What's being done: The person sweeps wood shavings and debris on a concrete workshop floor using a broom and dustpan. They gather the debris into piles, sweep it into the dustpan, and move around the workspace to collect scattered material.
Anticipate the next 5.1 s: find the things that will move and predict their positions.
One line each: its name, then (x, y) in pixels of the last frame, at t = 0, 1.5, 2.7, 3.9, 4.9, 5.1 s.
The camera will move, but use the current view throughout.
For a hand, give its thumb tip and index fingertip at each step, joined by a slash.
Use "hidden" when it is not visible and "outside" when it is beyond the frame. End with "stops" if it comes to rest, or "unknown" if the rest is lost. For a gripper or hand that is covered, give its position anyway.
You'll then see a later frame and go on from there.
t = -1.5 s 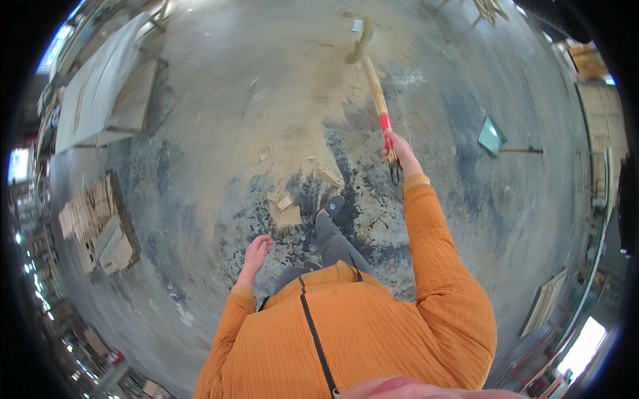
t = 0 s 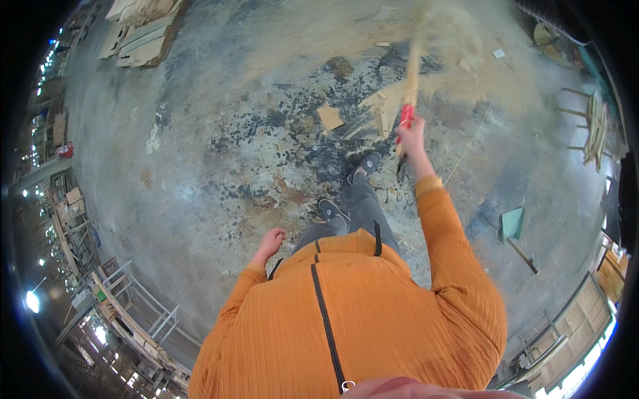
straw broom with red grip: (413, 72) (365, 188) (235, 131) (220, 42) outside outside
pile of wood scraps and sawdust: (374, 108) (465, 60) stops
left hand: (282, 233)/(286, 231) (348, 196)/(352, 195) (262, 165)/(264, 165) (264, 114)/(268, 115) (211, 47)/(217, 48) (215, 28)/(221, 30)
right hand: (398, 127)/(410, 117) (404, 221)/(396, 206) (275, 138)/(272, 132) (277, 40)/(275, 42) outside outside

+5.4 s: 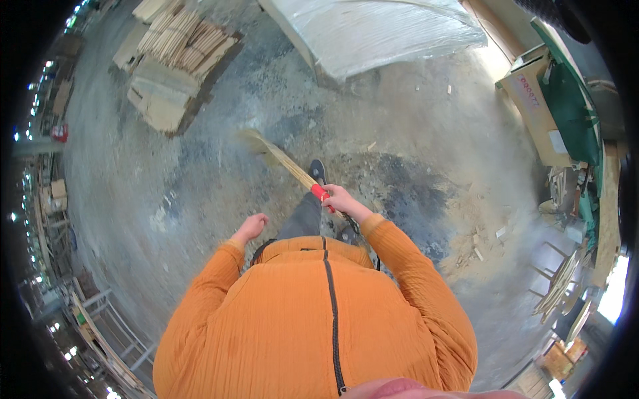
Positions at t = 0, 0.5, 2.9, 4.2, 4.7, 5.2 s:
straw broom with red grip: (289, 166) (441, 124) (506, 134) (495, 23) (464, 15) (477, 11)
left hand: (264, 221)/(268, 220) (247, 134)/(254, 135) (424, 36)/(426, 38) outside stops
right hand: (323, 205)/(321, 189) (429, 130)/(430, 132) (495, 124)/(497, 131) (492, 32)/(492, 36) (466, 26)/(464, 27) (475, 25)/(473, 28)

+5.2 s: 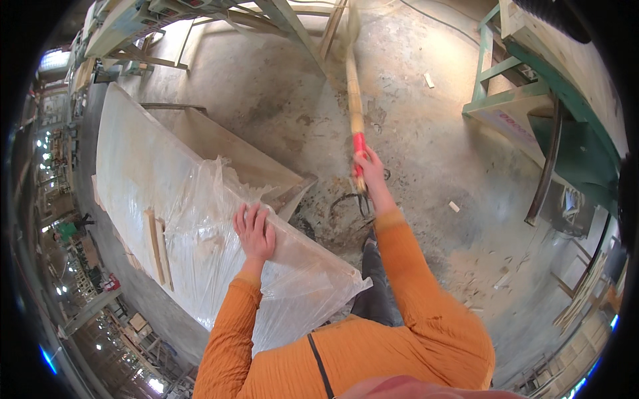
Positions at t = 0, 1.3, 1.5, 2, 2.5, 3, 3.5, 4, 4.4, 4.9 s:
straw broom with red grip: (353, 90) (444, 175) (417, 144) (433, 68) (441, 84) (430, 154) (425, 121) (430, 159) (510, 207) (444, 218)
right hand: (358, 161)/(362, 150) (421, 229)/(431, 218) (410, 218)/(420, 200) (421, 87)/(422, 87) (425, 113)/(425, 115) (401, 211)/(411, 198) (414, 157)/(413, 158) (424, 206)/(423, 204) (495, 213)/(494, 214) (424, 274)/(426, 261)

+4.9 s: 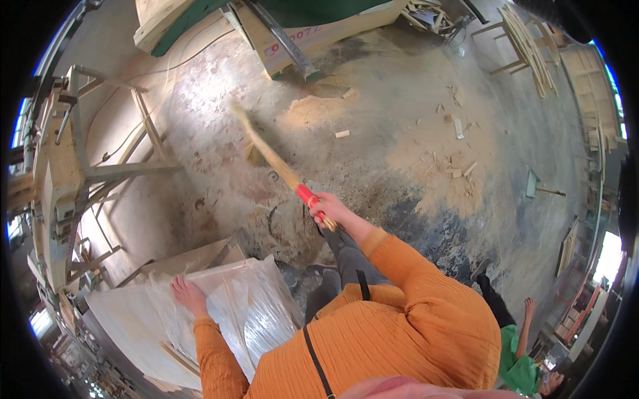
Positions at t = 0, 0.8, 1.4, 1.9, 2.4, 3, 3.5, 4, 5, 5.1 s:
straw broom with red grip: (275, 162) (425, 195) (386, 189) (462, 159) (382, 58) (415, 33) (442, 33) (475, 54) (486, 111) (460, 97)
left hand: (187, 279)/(180, 273) (273, 319)/(268, 314) (332, 318)/(331, 314) (354, 259)/(353, 256) (327, 171)/(326, 172) (342, 126)/(344, 130) (365, 114)/(364, 120) (397, 99)/(398, 105) (341, 145)/(340, 147) (331, 153)/(330, 155)
right hand: (312, 210)/(310, 199) (408, 246)/(417, 228) (395, 220)/(394, 215) (463, 209)/(461, 198) (398, 92)/(393, 88) (421, 62)/(419, 62) (441, 54)/(440, 55) (468, 72)/(466, 76) (481, 147)/(478, 148) (467, 148)/(462, 145)

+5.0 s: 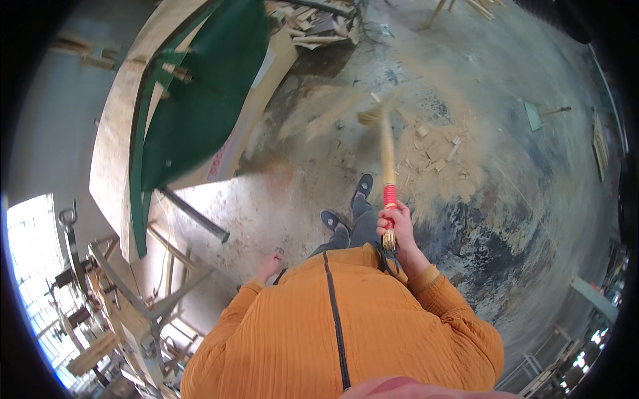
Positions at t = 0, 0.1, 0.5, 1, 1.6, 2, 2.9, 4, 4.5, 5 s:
straw broom with red grip: (387, 152) (346, 165) (286, 195) (419, 138) (305, 253) (385, 203) (459, 201) (449, 215) (484, 263) (499, 297)
pile of wood scraps and sawdust: (437, 150) (437, 150) (437, 150) (438, 155) (432, 177) (432, 177) (473, 171) (463, 163) (485, 179) (502, 190)
left hand: (280, 256)/(282, 254) (277, 264)/(279, 262) (286, 263)/(289, 260) (308, 257)/(311, 253) (299, 281)/(300, 278) (298, 300)/(298, 297) (370, 267)/(371, 264) (362, 208)/(363, 207) (409, 201)/(408, 202) (440, 229)/(437, 229)
right hand: (386, 210)/(394, 200) (367, 227)/(371, 212) (315, 211)/(310, 203) (414, 161)/(416, 159) (353, 272)/(348, 258) (405, 233)/(404, 229) (455, 242)/(457, 232) (426, 233)/(426, 235) (467, 321)/(471, 308) (483, 305)/(483, 302)

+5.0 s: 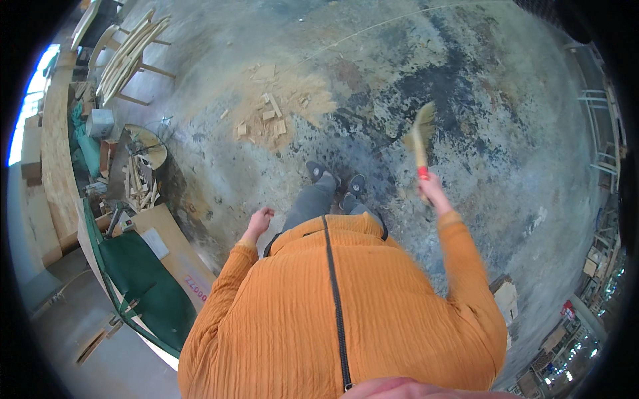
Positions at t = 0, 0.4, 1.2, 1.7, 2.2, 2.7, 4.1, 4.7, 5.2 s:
straw broom with red grip: (420, 150) (293, 102) (442, 20) (322, 39) outside outside outside outside (225, 7)
green dustpan with wooden handle: outside outside outside outside outside outside outside (302, 49) (317, 48)
pile of wood scraps and sawdust: (272, 108) (257, 97) (275, 65) (262, 84) (252, 92) stops
left hand: (265, 216)/(270, 214) (241, 185)/(246, 183) (302, 103)/(306, 104) (305, 86)/(308, 87) (279, 19)/(278, 27) outside outside outside outside
right hand: (411, 182)/(411, 177) (315, 134)/(315, 129) (468, 56)/(465, 46) (380, 45)/(366, 41) outside outside outside outside outside

